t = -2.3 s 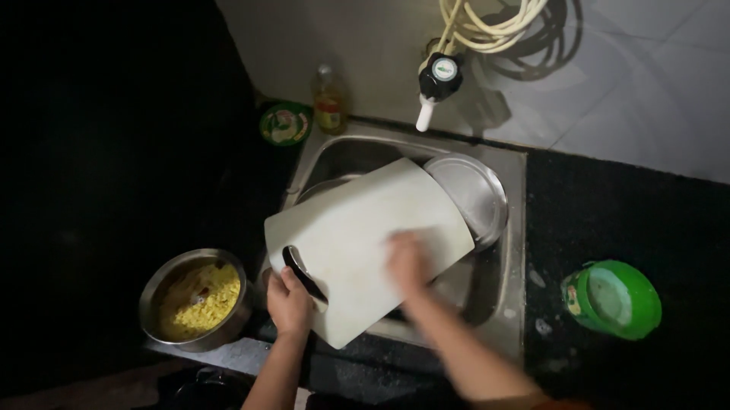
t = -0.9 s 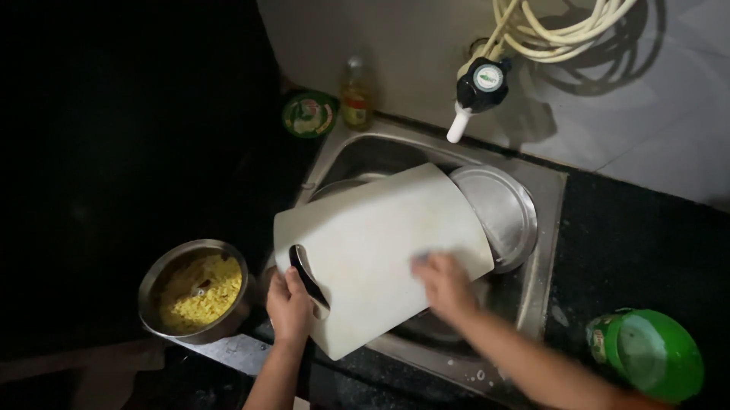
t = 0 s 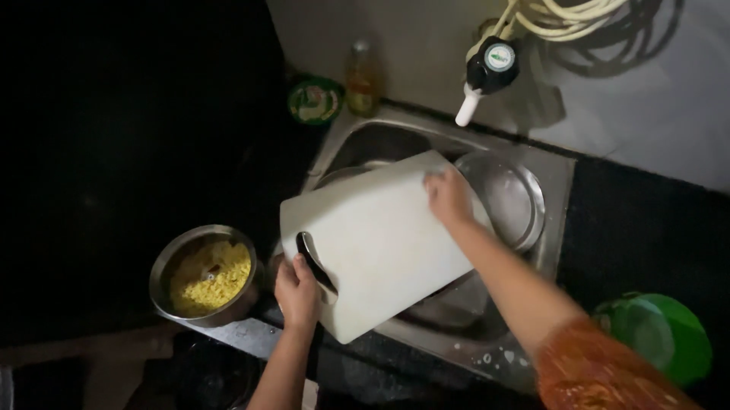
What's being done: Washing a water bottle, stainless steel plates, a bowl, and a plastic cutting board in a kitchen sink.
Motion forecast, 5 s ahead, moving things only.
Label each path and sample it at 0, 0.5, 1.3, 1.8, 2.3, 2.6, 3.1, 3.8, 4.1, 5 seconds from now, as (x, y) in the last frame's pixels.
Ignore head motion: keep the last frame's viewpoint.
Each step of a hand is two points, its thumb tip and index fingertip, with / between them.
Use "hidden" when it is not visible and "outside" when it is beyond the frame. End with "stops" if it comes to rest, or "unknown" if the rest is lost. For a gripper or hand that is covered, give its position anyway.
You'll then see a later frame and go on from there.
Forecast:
small blue-grey scrubber: (436, 175) (449, 174) (445, 204) (489, 211) (485, 217) (371, 288) (361, 225) (349, 275) (426, 274) hidden
left hand: (299, 257)/(300, 264) (297, 263)/(301, 268) (299, 269)/(302, 274) (299, 266)/(301, 269) (299, 264)/(300, 264) (299, 262)/(306, 266) (305, 258)/(310, 261) (308, 256)/(319, 269) (312, 257)/(327, 271) (288, 254)/(319, 262)
right hand: (432, 187)/(428, 188) (441, 183)/(438, 181) (438, 206)/(444, 208) (469, 219)/(470, 217) (464, 221)/(461, 216) (369, 292)/(368, 291) (353, 227)/(367, 242) (352, 292)/(336, 279) (423, 291)/(413, 283) (582, 265)/(592, 250)

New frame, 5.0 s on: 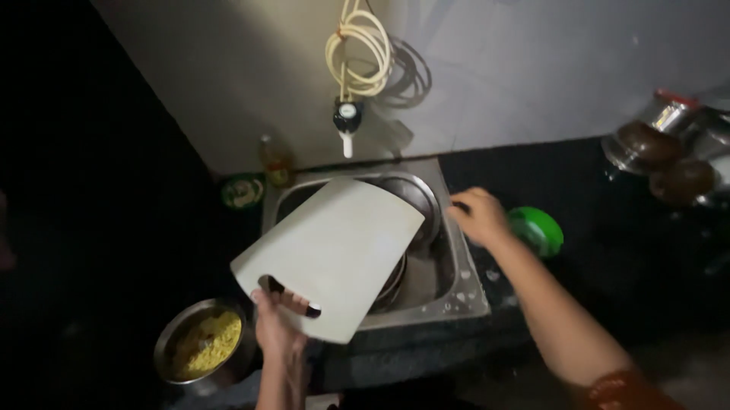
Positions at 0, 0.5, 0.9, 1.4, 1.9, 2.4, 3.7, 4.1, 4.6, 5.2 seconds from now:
white plastic cutting board: (331, 257) (350, 263) (339, 271) (332, 273) (314, 266) (319, 253) (419, 205) (423, 231) (441, 206) (369, 202)
left hand: (251, 293)/(279, 291) (253, 321)/(283, 331) (245, 328)/(278, 337) (241, 326)/(274, 334) (231, 318)/(265, 306) (238, 307)/(271, 301) (359, 217)/(327, 207) (385, 207)/(363, 187) (347, 210)/(331, 218) (275, 226)/(286, 230)
right hand: (451, 210)/(453, 199) (330, 132)/(346, 116) (339, 144)/(326, 121) (351, 175)/(350, 173) (343, 177)/(338, 184) (354, 174)/(354, 171) (508, 186)/(497, 190) (514, 222)/(502, 228) (535, 211)/(519, 211) (461, 208)/(450, 212)

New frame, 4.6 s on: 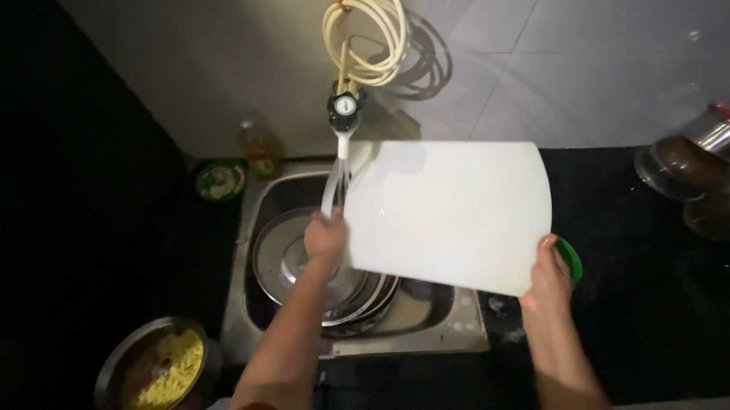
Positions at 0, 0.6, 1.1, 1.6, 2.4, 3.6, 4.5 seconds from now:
white plastic cutting board: (443, 214) (363, 200) (313, 213) (314, 248) (375, 237) (474, 250) (451, 236)
left hand: (338, 207)/(319, 212) (255, 221)/(268, 224) (206, 217)/(236, 238) (213, 249)/(239, 273) (251, 253)/(275, 262) (336, 182)/(353, 193) (306, 225)/(335, 202)
right hand: (549, 235)/(529, 229) (464, 214)/(451, 217) (400, 222)/(411, 220) (309, 195)/(335, 172) (455, 203)/(452, 205) (590, 234)/(576, 233) (582, 284)/(598, 214)

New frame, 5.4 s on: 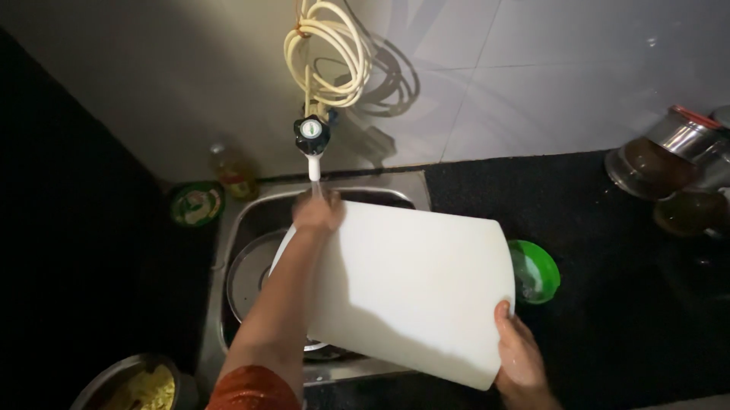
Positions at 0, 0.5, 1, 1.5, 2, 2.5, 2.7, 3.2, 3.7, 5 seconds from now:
white plastic cutting board: (397, 288) (431, 252) (424, 232) (388, 231) (357, 268) (310, 257) (295, 262) (297, 271) (284, 273) (297, 261)
left hand: (335, 191)/(324, 197) (339, 224)/(330, 196) (297, 220)/(314, 237) (275, 233)/(283, 242) (248, 248)/(268, 261) (193, 270)/(228, 270) (179, 284)/(221, 277) (188, 304)/(228, 291) (175, 310)/(215, 295) (204, 335)/(242, 306)
right hand: (503, 300)/(490, 306) (524, 282)/(509, 287) (518, 268)/(500, 257) (486, 254)/(466, 251) (460, 264)/(440, 268) (410, 242)/(407, 245) (400, 236)/(399, 230) (306, 277)/(315, 236) (305, 251)/(331, 202) (328, 272)/(341, 227)

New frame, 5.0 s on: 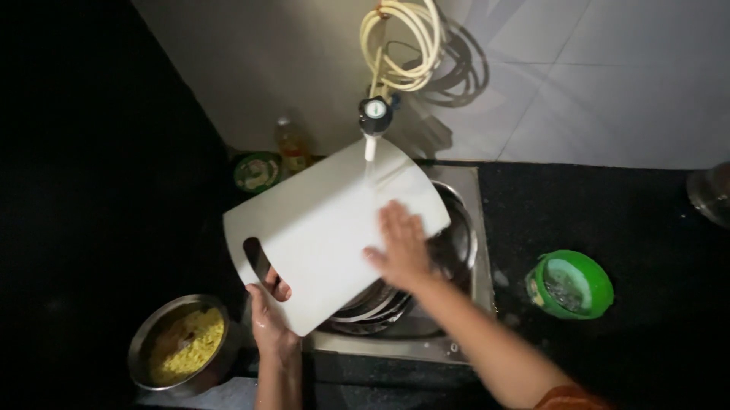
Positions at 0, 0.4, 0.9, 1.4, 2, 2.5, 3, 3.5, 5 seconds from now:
white plastic cutting board: (336, 232) (343, 231) (390, 233) (421, 236) (434, 248) (442, 237) (404, 230) (345, 234) (381, 245)
left hand: (245, 285)/(281, 265) (252, 283)/(280, 279) (273, 254)/(312, 252) (363, 239)/(326, 220) (395, 200)/(364, 169) (368, 258)/(350, 224) (303, 228)/(325, 230) (252, 247)/(276, 253) (268, 273)/(294, 278)
right hand: (365, 247)/(383, 206) (393, 235)/(406, 197) (477, 201)/(473, 202) (518, 224)/(505, 219) (541, 258)/(528, 249) (545, 254)/(532, 243) (509, 241)/(500, 236) (424, 216)/(456, 212) (471, 223)/(471, 220)

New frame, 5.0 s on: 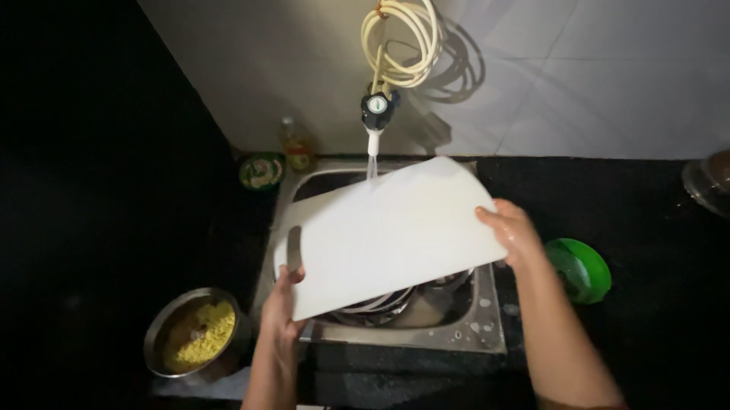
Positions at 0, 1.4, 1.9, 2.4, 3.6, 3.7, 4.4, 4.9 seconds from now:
white plastic cutting board: (388, 236) (454, 236) (466, 237) (421, 238) (488, 226) (488, 229) (456, 226) (424, 229)
left hand: (281, 266)/(305, 270) (389, 188)/(374, 171) (374, 211)/(351, 201) (312, 201)/(321, 214) (370, 184)/(373, 205) (375, 179)/(367, 202) (388, 233)/(383, 200) (327, 215)/(336, 226)
right hand: (475, 211)/(475, 209) (555, 248)/(547, 241) (576, 252)/(570, 246) (539, 260)/(528, 253) (610, 221)/(593, 211) (610, 224)/(592, 218) (564, 237)/(542, 230) (533, 232)/(515, 226)

